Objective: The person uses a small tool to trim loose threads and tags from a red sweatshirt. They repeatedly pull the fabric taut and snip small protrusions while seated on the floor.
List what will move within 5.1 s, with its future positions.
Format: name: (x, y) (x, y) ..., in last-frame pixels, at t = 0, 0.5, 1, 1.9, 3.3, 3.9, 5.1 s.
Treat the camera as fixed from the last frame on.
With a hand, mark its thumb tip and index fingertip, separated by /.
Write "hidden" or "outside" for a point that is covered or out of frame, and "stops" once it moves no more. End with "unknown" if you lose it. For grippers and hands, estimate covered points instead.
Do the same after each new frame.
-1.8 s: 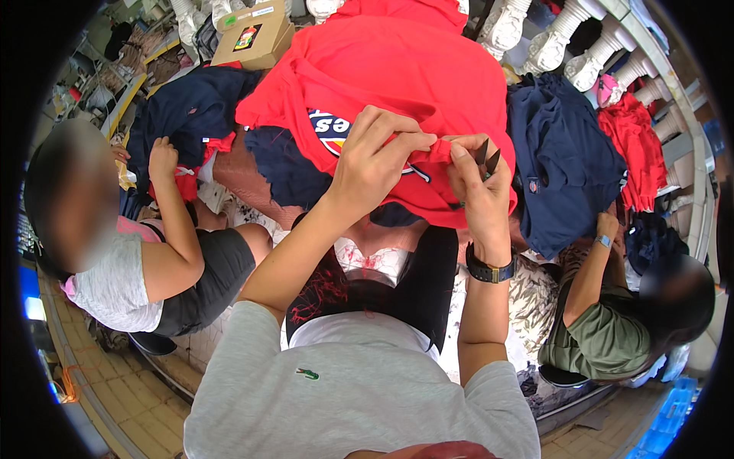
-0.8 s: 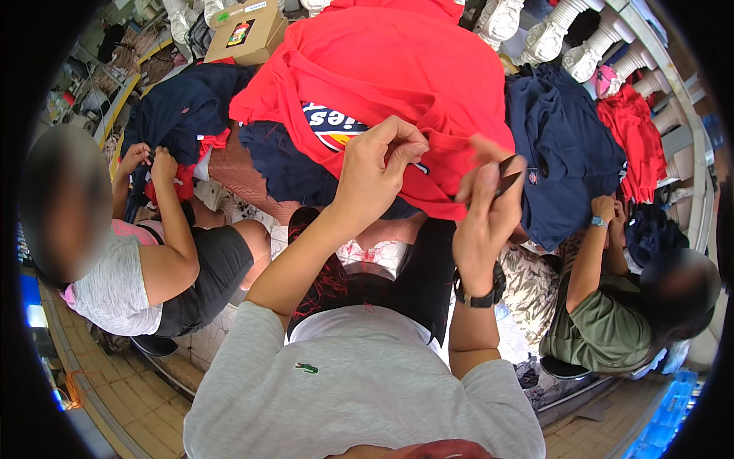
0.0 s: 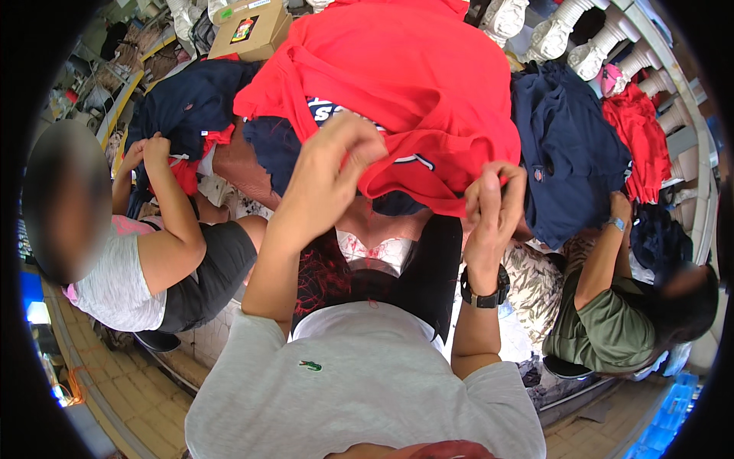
black thread snips: (487, 195) (504, 156) (499, 122) (485, 105) (421, 233) (459, 173) hidden
left hand: (385, 154)/(382, 151) (409, 106)/(434, 73) (392, 96)/(410, 32) (402, 103)/(403, 96) (359, 194)/(351, 181) (403, 135)/(398, 128) (386, 133)/(370, 121)
right hand: (487, 167)/(473, 181) (468, 138)/(474, 130) (444, 113)/(459, 88) (448, 102)/(457, 88) (399, 219)/(405, 214) (446, 158)/(453, 154) (494, 53)/(498, 52)

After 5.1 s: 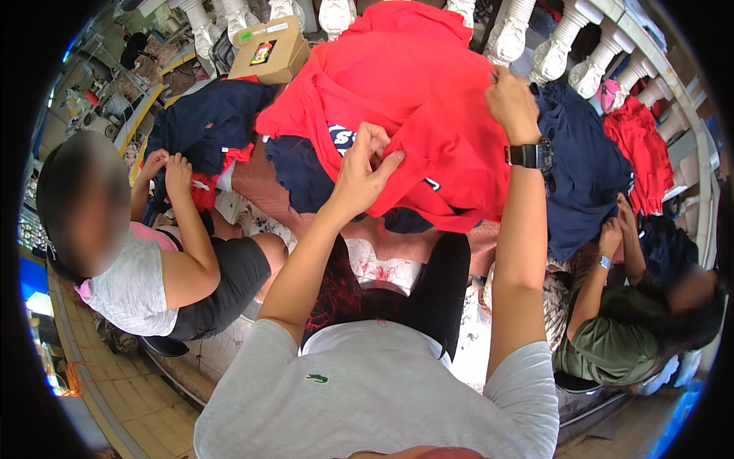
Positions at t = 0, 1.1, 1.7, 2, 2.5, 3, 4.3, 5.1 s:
black thread snips: hidden (477, 166) (472, 191) (444, 181) (444, 170) (483, 167) (478, 170) (469, 162)
left hand: (397, 156)/(383, 144) (447, 143)/(452, 126) (431, 142)/(426, 144) (431, 148)/(427, 149) (438, 156)/(433, 157) (419, 145)/(416, 131) (426, 143)/(431, 117) (423, 141)/(420, 120)
right hand: (495, 79)/(499, 78) (451, 148)/(468, 145) (455, 174)/(461, 170) (455, 173)/(435, 191) (452, 163)/(438, 191) (463, 149)/(466, 174) (448, 153)/(451, 142) (449, 158)/(458, 147)

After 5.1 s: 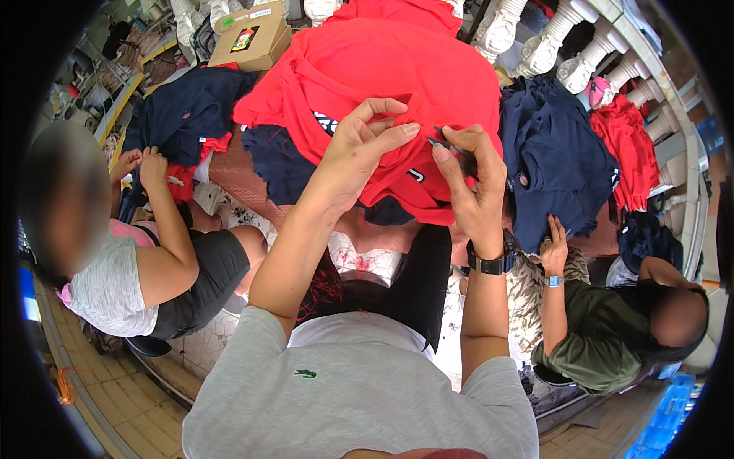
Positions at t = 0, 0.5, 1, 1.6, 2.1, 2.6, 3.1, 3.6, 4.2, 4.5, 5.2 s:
black thread snips: (456, 154) (449, 149) (501, 146) (462, 158) (483, 143) (470, 144) (460, 150) (454, 132) (440, 142) (436, 144) (460, 177)
left hand: (409, 130)/(406, 108) (411, 130)/(407, 106) (400, 123)/(401, 103) (413, 138)/(419, 107) (415, 135)/(419, 104) (413, 139)/(422, 110) (414, 139)/(425, 110) (411, 133)/(416, 120) (398, 119)/(393, 122) (401, 120)/(397, 121) (398, 147)/(403, 129)
right hand: (436, 149)/(446, 138) (434, 145)/(438, 137) (478, 138)/(495, 133) (437, 141)/(440, 126) (456, 126)/(450, 133) (441, 133)/(444, 127) (430, 132)/(439, 130) (430, 130)/(428, 140) (420, 139)/(427, 133) (418, 141)/(426, 138) (426, 161)/(441, 150)

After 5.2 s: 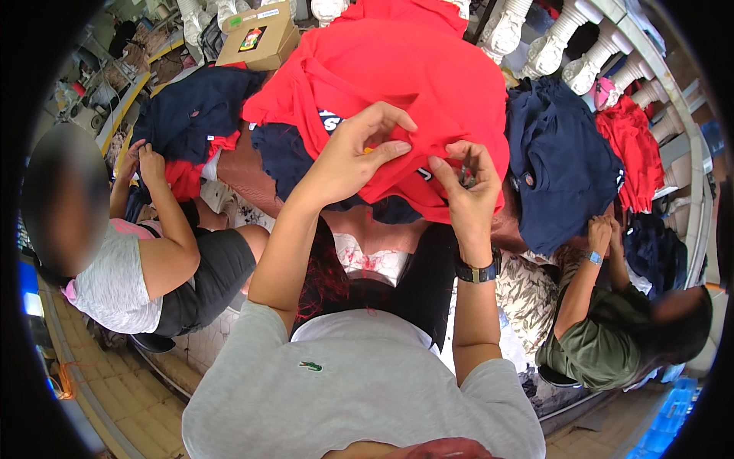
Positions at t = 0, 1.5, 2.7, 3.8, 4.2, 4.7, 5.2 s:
red sweatshirt with printed logo: (390, 111) (374, 113) (387, 116) (388, 108) stops
black thread snips: (466, 176) (477, 122) (495, 136) (460, 143) stops
left hand: (405, 145)/(410, 128) (322, 98)/(297, 92) (386, 97)/(384, 78) (388, 127)/(376, 129) (388, 62)/(382, 56) (391, 74)/(382, 68) (389, 68)/(378, 73)
right hand: (433, 160)/(448, 150) (442, 104)/(448, 101) (463, 118)/(469, 118) (437, 129)/(446, 122) stops

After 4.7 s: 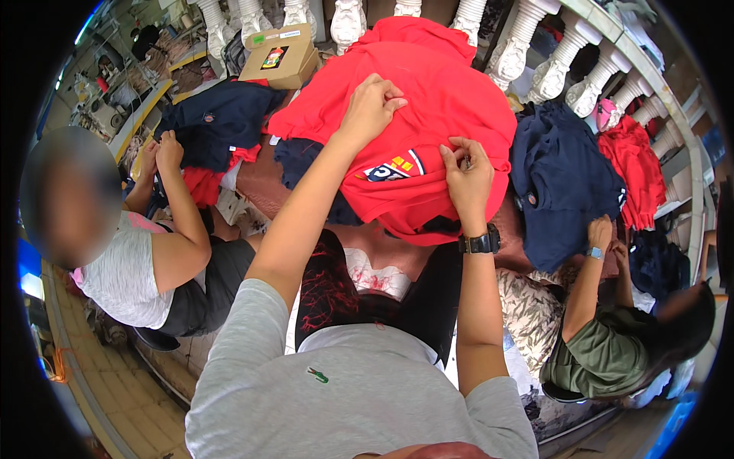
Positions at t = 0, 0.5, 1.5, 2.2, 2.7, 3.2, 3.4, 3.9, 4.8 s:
black thread snips: (464, 162) (461, 164) (475, 132) (433, 109) (417, 101) (459, 143) (458, 160) (458, 166) (427, 149)
left hand: (403, 99)/(395, 94) (402, 93)/(392, 98) (393, 106)/(393, 111) (382, 109)/(377, 108) (387, 99)/(385, 100) (417, 128)/(413, 123) (408, 126)/(408, 127) (413, 139)/(401, 123) (390, 121)/(392, 127)
right hand: (443, 150)/(452, 143) (443, 151)/(452, 144) (444, 118)/(452, 107) (413, 108)/(414, 103) (409, 103)/(410, 99) (442, 137)/(448, 135) (440, 151)/(444, 140) (439, 155)/(443, 144) (423, 119)/(407, 137)

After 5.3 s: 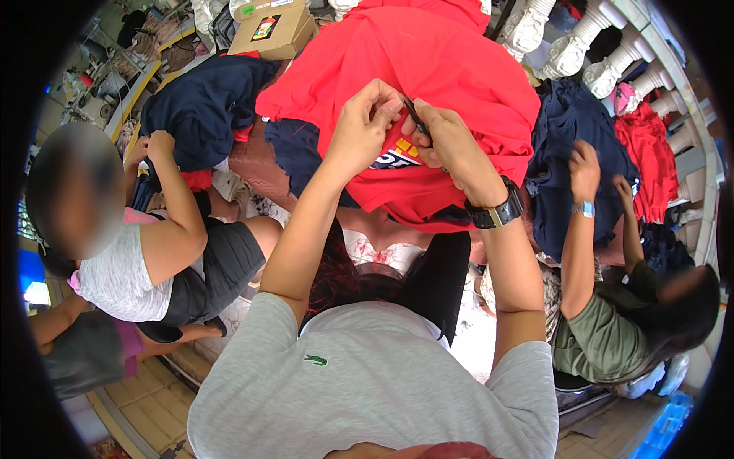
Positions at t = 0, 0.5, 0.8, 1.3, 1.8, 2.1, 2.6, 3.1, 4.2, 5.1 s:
black thread snips: (416, 118) (469, 130) (471, 133) (469, 134) (464, 131) (458, 134) (415, 146) (453, 163) (459, 139) (417, 140)
left hand: (398, 102)/(398, 107) (380, 138)/(379, 123) (419, 118)/(416, 104) (408, 126)/(407, 115) (411, 111)/(411, 108) (397, 97)/(401, 105) (399, 103)/(403, 112) (388, 148)/(381, 141) (406, 115)/(405, 117) (406, 121)/(404, 126)
right hand: (420, 97)/(409, 132) (469, 93)/(456, 134) (451, 125)/(442, 143) (446, 118)/(439, 128) (446, 113)/(449, 114) (451, 111)/(436, 130) (422, 120)/(400, 147) (456, 119)/(435, 152) (440, 123)/(434, 144) (415, 116)/(415, 151)

